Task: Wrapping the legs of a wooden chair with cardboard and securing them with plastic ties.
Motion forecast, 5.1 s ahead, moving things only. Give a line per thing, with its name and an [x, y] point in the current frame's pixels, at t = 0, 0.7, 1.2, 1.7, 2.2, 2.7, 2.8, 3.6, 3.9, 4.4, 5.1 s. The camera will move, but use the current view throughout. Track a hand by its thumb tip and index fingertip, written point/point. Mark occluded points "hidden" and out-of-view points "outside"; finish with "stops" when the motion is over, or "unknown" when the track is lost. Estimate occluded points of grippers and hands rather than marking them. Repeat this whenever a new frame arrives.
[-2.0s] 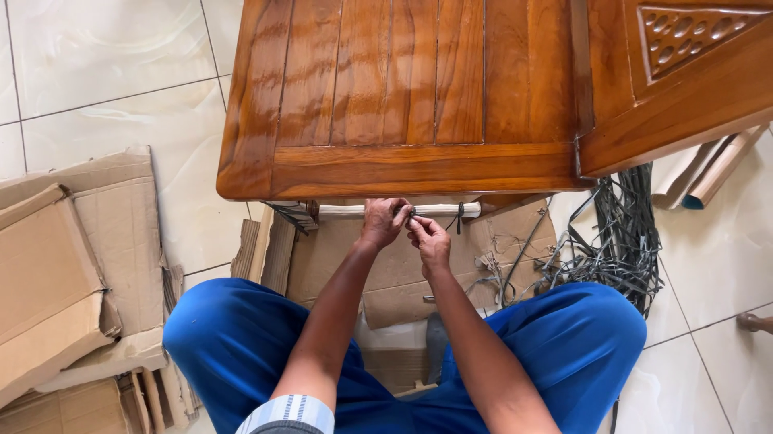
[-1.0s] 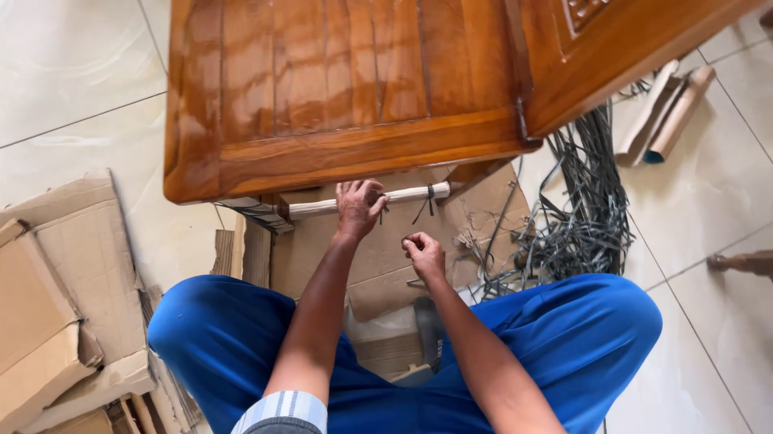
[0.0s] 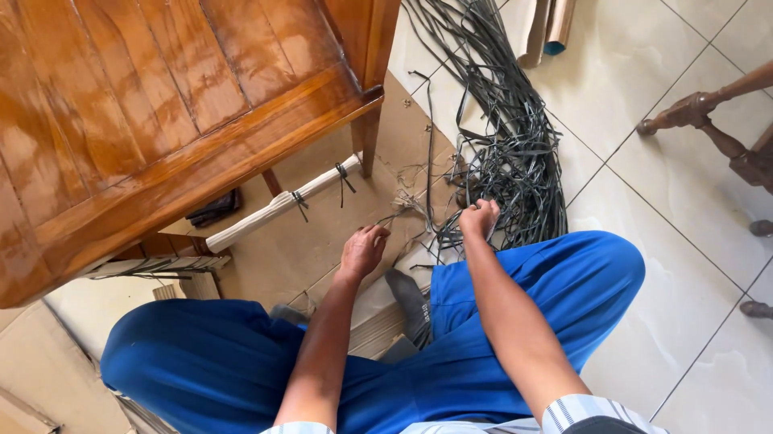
short black plastic tie: [442, 228] [398, 214] [383, 229] [387, 219] [369, 239] [381, 219] [382, 219] [335, 225] [294, 233] [284, 218] [286, 223]
left hand: [384, 240]/[387, 236] [381, 237]/[383, 233] [381, 228]/[379, 227] [384, 226]/[380, 220] [344, 214]/[345, 215] [371, 232]/[367, 229] [378, 238]/[376, 234] [330, 224]/[332, 226] [265, 223]/[267, 224] [273, 209]/[272, 206] [283, 206]/[271, 201]
right hand: [476, 204]/[477, 200] [411, 213]/[415, 211] [383, 247]/[383, 241] [394, 223]/[397, 221] [386, 260]/[388, 261] [402, 225]/[402, 219] [400, 224]/[397, 217] [343, 229]/[345, 227] [321, 242]/[327, 245] [293, 224]/[295, 224] [280, 229]/[283, 226]

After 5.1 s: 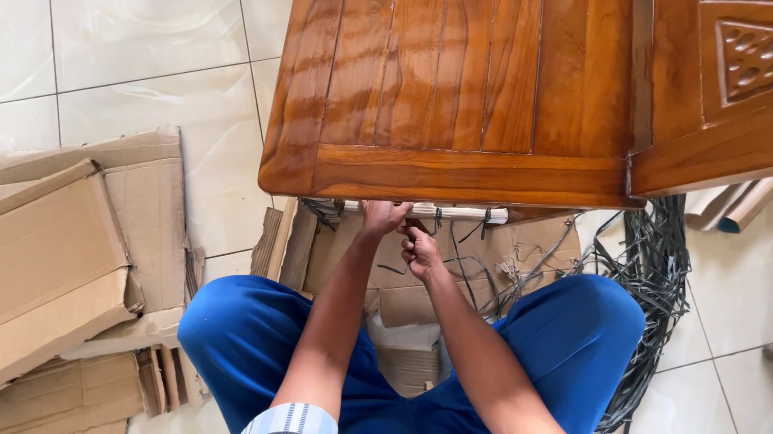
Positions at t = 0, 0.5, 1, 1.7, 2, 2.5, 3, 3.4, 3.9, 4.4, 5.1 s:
short black plastic tie: [405, 221] [406, 216] [408, 202] [407, 212] stops
left hand: [407, 203]/[396, 191] [402, 204]/[399, 196] [406, 209]/[406, 204] [404, 205]/[403, 193] [405, 206]/[406, 196] [400, 208]/[398, 201] [405, 203]/[407, 197] stops
right hand: [405, 226]/[408, 224] [406, 228]/[400, 229] [412, 195]/[414, 203] [408, 226]/[404, 230] [400, 222]/[401, 218] [410, 230]/[410, 221] [409, 232]/[405, 228] [406, 230]/[405, 216] [408, 220]/[404, 220] [413, 209]/[420, 209] [412, 211]/[406, 212]

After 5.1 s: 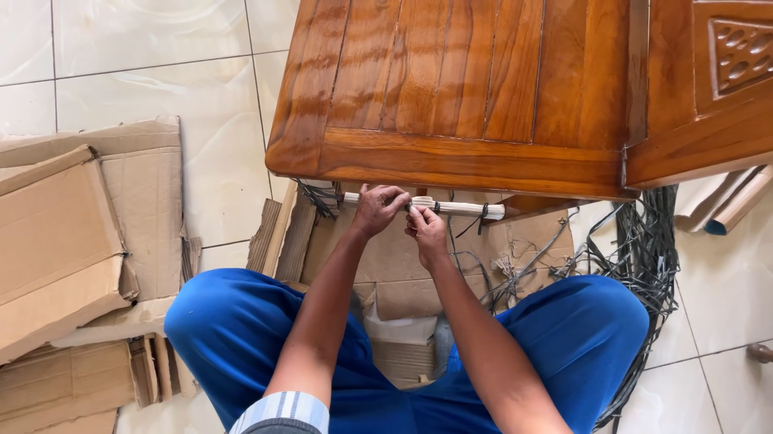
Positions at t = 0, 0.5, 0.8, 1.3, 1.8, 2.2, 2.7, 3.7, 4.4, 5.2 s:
right hand: [412, 207]/[407, 209] [416, 205]/[412, 209] [413, 212]/[411, 215] [410, 221]/[408, 227] [417, 224]/[407, 209] [407, 216]/[406, 212] [408, 209]/[405, 209] stops

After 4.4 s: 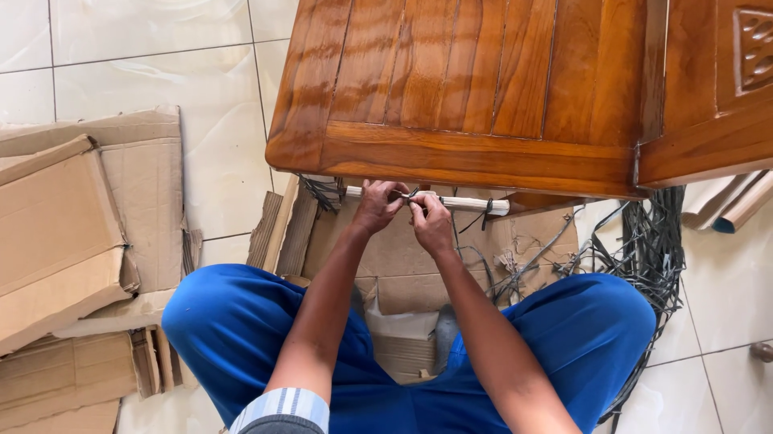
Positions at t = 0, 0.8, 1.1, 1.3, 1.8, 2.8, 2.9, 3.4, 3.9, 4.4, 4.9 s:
short black plastic tie: hidden hidden hidden hidden hidden hidden hidden [525, 283] [522, 284] [515, 268] [469, 244]
left hand: [404, 203]/[406, 198] [405, 205]/[407, 202] [405, 203]/[406, 201] [406, 202]/[406, 199] [407, 202]/[407, 200] [476, 274]/[482, 270] [474, 281]/[476, 278] [469, 285]/[471, 281] [469, 282]/[471, 279] [482, 275]/[482, 271] [465, 241]/[465, 238]
right hand: [410, 204]/[407, 202] [412, 203]/[408, 200] [410, 206]/[409, 203] [411, 212]/[411, 209] [413, 227]/[413, 224] [490, 274]/[487, 270] [494, 275]/[492, 271] [531, 290]/[534, 283] [538, 293]/[534, 284] [517, 270]/[515, 270] [472, 254]/[470, 254]

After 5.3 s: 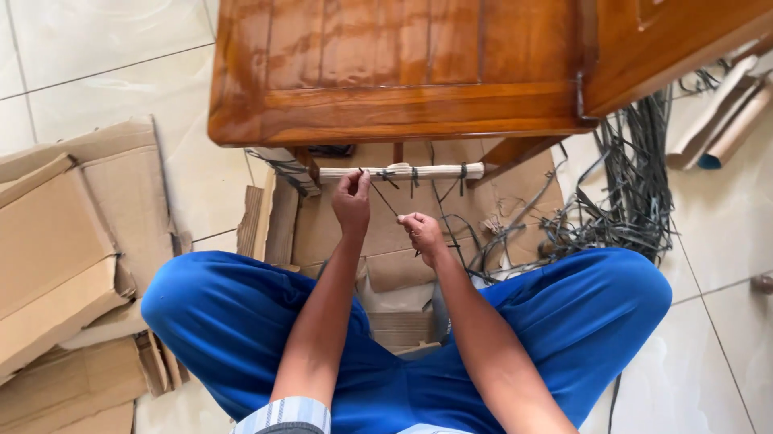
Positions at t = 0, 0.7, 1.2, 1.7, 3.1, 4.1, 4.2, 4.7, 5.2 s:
short black plastic tie: [384, 199] [359, 185] [360, 197] [354, 176] [354, 171] [366, 168] [365, 169] [362, 171] [354, 170]
left hand: [368, 175]/[367, 173] [356, 164]/[350, 165] [357, 162]/[355, 166] [350, 163]/[351, 158] [352, 162]/[350, 164] [358, 164]/[357, 165] [359, 164]/[358, 165] [358, 166]/[357, 165] [352, 165]/[353, 158]
right hand: [400, 218]/[402, 222] [359, 188]/[364, 186] [350, 186]/[355, 184] [356, 187]/[353, 189] [366, 134]/[361, 145] [375, 177]/[372, 172] [371, 178]/[369, 173] [356, 190]/[353, 185] [355, 182]/[357, 188]

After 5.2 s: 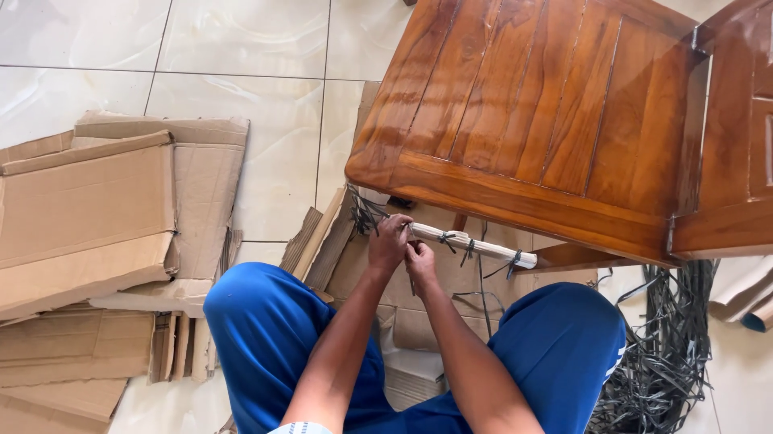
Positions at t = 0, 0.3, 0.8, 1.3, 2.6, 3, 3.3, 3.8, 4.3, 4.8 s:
left hand: [409, 228]/[412, 222] [407, 232]/[407, 230] [398, 233]/[397, 238] [394, 243]/[396, 239] [405, 233]/[404, 227] [401, 233]/[402, 230] [401, 231]/[401, 229] [402, 230]/[404, 228] [397, 235]/[400, 231] [400, 230]/[397, 230]
right hand: [405, 243]/[405, 250] [403, 248]/[399, 249] [393, 255]/[387, 254] [399, 228]/[403, 227] [409, 231]/[403, 231] [409, 234]/[407, 233] [409, 233]/[413, 232] [404, 236]/[403, 233] stops

